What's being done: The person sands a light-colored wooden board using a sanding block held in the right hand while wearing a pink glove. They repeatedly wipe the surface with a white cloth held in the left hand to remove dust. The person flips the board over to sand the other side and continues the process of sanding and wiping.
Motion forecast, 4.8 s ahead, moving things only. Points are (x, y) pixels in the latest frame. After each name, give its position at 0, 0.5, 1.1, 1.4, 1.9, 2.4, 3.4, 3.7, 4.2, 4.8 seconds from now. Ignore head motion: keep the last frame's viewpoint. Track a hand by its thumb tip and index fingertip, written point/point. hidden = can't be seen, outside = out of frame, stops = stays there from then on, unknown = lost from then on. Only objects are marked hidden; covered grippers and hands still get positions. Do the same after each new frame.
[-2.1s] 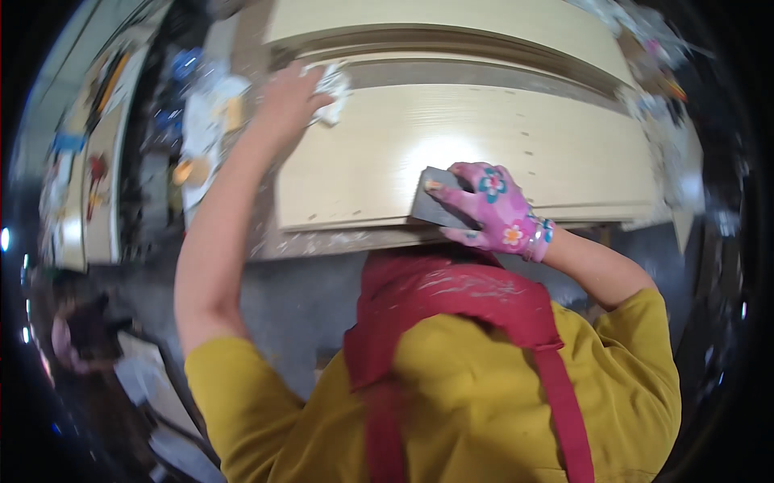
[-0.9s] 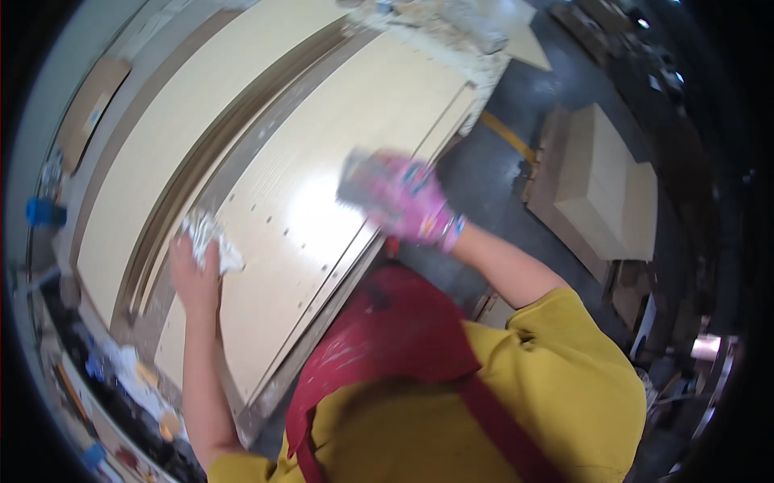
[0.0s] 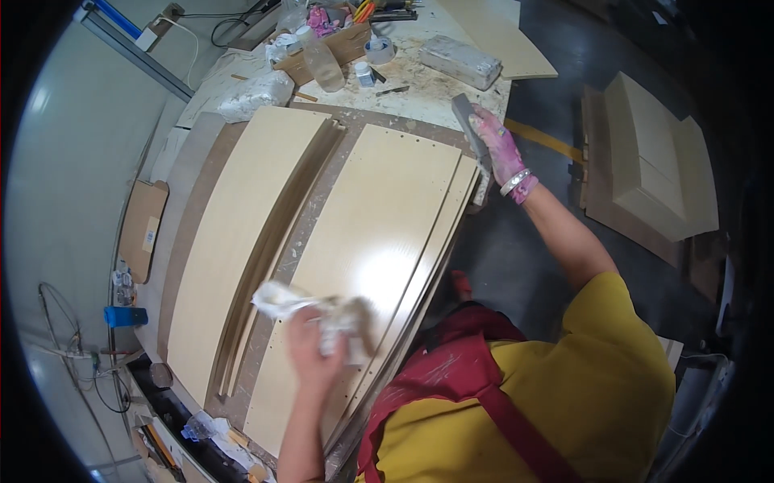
grey sanding block: (469, 124) (492, 113) (393, 107) (382, 105) (426, 99) (443, 103) (384, 144) (426, 156) (401, 140) (360, 131)
white cloth: (314, 316) (400, 162) (354, 259) (325, 320) (284, 415) (355, 400) (372, 273) stops
light wooden board: (351, 278) (351, 278) (351, 278) (351, 278) (392, 287) (355, 292) (367, 298) stops
left hand: (343, 335)/(327, 318) (430, 194)/(429, 175) (292, 278)/(284, 276) (254, 334)/(251, 332) (324, 431)/(307, 417) (344, 395)/(337, 401) (335, 237)/(321, 241) stops
right hand: (472, 120)/(468, 112) (499, 127)/(497, 112) (408, 115)/(406, 108) (395, 111)/(385, 112) (440, 86)/(421, 97) (445, 107)/(445, 94) (397, 162)/(383, 130) (424, 165)/(409, 133) (408, 156)/(400, 126) (371, 146)/(357, 122)

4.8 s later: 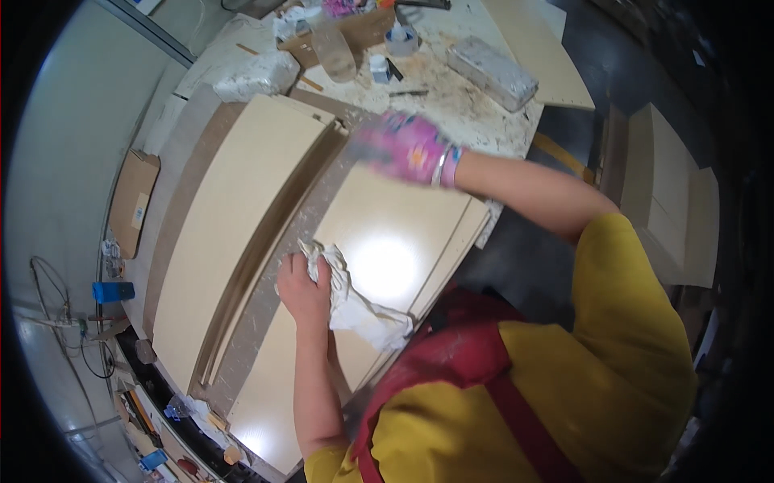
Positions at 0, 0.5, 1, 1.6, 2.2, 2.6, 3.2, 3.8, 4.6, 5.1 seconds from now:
grey sanding block: (363, 146) (460, 206) (447, 199) (328, 196) (259, 352) (246, 361) (226, 429) (229, 440) (245, 452) (216, 422)
white cloth: (351, 302) (371, 261) (378, 262) (355, 349) (384, 350) (317, 391) (330, 403) (311, 403) (314, 406) (303, 406)
left hand: (319, 258)/(306, 261) (340, 207)/(327, 209) (350, 205)/(334, 210) (376, 356)/(353, 341) (391, 358)/(369, 336) (348, 410)/(324, 396) (335, 410)/(325, 399) (325, 416)/(315, 405) (331, 416)/(308, 404) (317, 416)/(305, 407)
right hand: (373, 166)/(361, 135) (466, 230)/(447, 187) (451, 216)/(440, 176) (339, 221)/(325, 202) (272, 356)/(254, 335) (255, 365)/(244, 351) (235, 430)/(225, 417) (237, 444)/(223, 433) (252, 452)/(240, 449) (223, 422)/(213, 416)

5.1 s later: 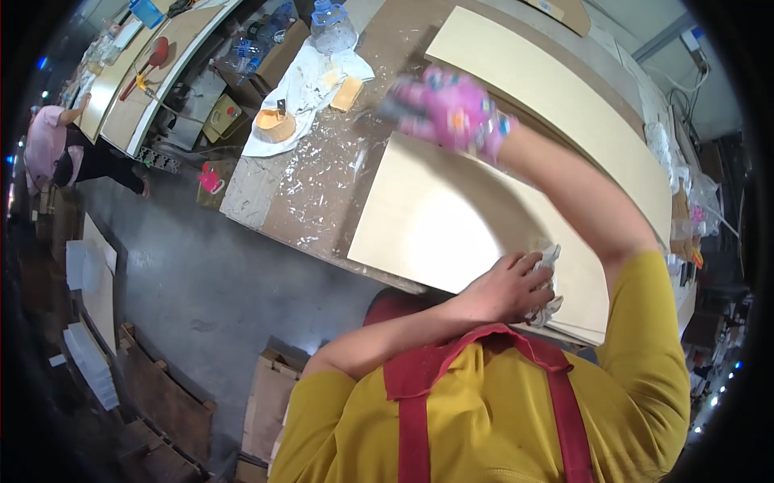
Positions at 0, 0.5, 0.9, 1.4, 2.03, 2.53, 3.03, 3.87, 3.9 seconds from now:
grey sanding block: (394, 105) (340, 279) (336, 293) (567, 274) (546, 318) (614, 334) (626, 315) (647, 340) (650, 333)
white cloth: (545, 287) (538, 317) (545, 252) (425, 189) (415, 178) (546, 241) (541, 238) (538, 227) (540, 224)
left hand: (534, 305)/(548, 290) (552, 295)/(555, 313) (528, 320)/(543, 312) (431, 154)/(422, 120) (424, 147)/(425, 117) (557, 223)/(567, 198) (549, 219)/(564, 197) (551, 213)/(562, 188) (551, 210)/(561, 184)
right hand: (408, 124)/(401, 99) (358, 302)/(325, 282) (357, 306)/(326, 275) (562, 301)/(578, 261) (522, 339)/(539, 307) (595, 345)/(612, 335) (610, 328)/(626, 319) (650, 343)/(648, 341) (652, 339)/(649, 335)

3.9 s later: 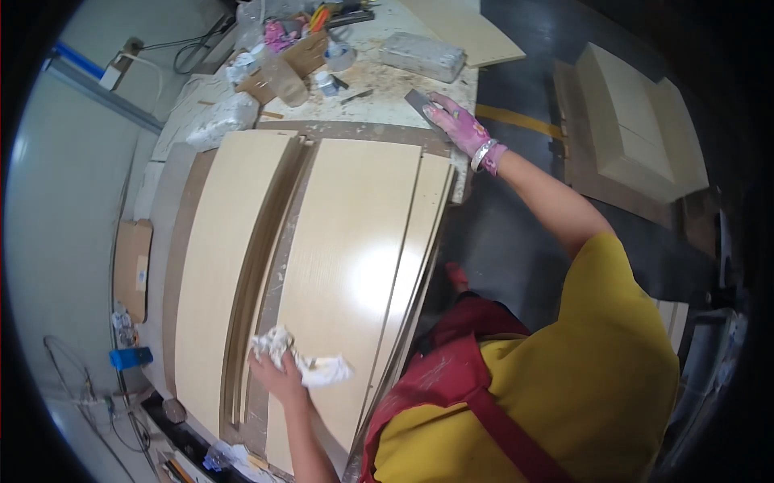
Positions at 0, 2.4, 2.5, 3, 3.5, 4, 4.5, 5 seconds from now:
grey sanding block: (422, 106) (257, 105) (257, 100) (265, 131) (447, 118) (482, 64) (477, 83) (466, 140)
white cloth: (302, 360) (243, 440) (230, 441) (245, 409) (281, 399) (275, 382) (376, 373) (346, 406)
light wooden board: (342, 290) (240, 268) (239, 267) (228, 261) stops
left hand: (287, 354)/(263, 346) (213, 438)/(213, 440) (209, 431)/(203, 435) (219, 394)/(209, 395) (295, 391)/(269, 403) (277, 394)/(269, 390) (356, 388)/(345, 375) (333, 425)/(320, 417)
right hand: (426, 109)/(429, 97) (258, 103)/(257, 100) (260, 100)/(259, 95) (266, 117)/(262, 119) (457, 105)/(444, 104) (493, 57)/(478, 59) (491, 78)/(474, 72) (480, 131)/(456, 128)

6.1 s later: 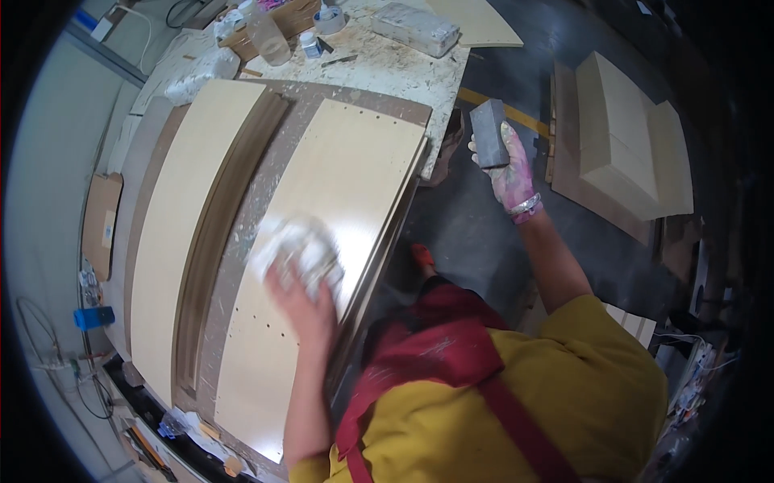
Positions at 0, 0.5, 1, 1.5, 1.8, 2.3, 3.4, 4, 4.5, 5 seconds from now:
grey sanding block: (489, 134) (536, 127) (441, 112) (393, 126) (321, 106) (327, 105) (455, 74) (382, 215) (330, 354) (293, 442)
white cloth: (299, 256) (336, 106) (309, 203) (322, 198) (319, 201) (320, 198) (262, 281) (237, 362) (235, 369) (235, 369)
left hand: (324, 279)/(291, 257) (354, 124)/(349, 121) (270, 205)/(264, 200) (285, 212)/(269, 209) (283, 212)/(269, 210) (281, 212)/(266, 210) (265, 316)/(240, 305) (228, 386)/(211, 378) (235, 403)/(217, 392) (235, 397)/(215, 384)
right hand: (508, 127)/(489, 123) (551, 116)/(533, 115) (452, 132)/(439, 94) (389, 138)/(370, 109) (344, 124)/(331, 100) (344, 129)/(329, 99) (447, 89)/(442, 69) (378, 245)/(365, 216) (349, 370)/(317, 365) (314, 443)/(287, 448)

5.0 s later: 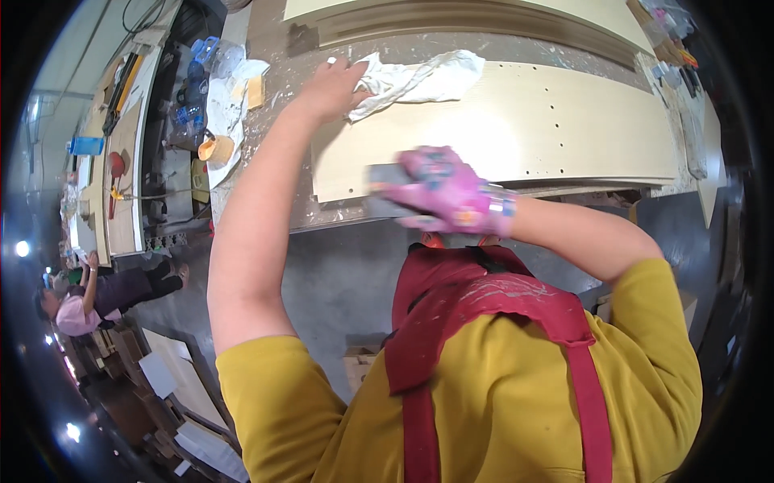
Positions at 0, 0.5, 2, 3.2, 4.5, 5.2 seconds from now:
grey sanding block: (389, 191) (380, 232) (354, 62) (628, 86) (664, 123) (701, 134)
white cloth: (414, 81) (404, 73) (528, 93) (471, 119) (447, 137) (452, 66)
light wooden board: (502, 127) (502, 127) (502, 127) (502, 127) (504, 145) (553, 105)
left hand: (366, 94)/(363, 65) (364, 82)/(345, 67) (525, 163)/(521, 133) (451, 156)/(442, 126) (445, 116)/(425, 70) (433, 40)/(423, 15)
right hand: (404, 220)/(374, 189) (397, 247)/(367, 207) (358, 81)/(355, 56) (631, 100)/(636, 86) (674, 126)/(668, 118) (706, 146)/(696, 128)

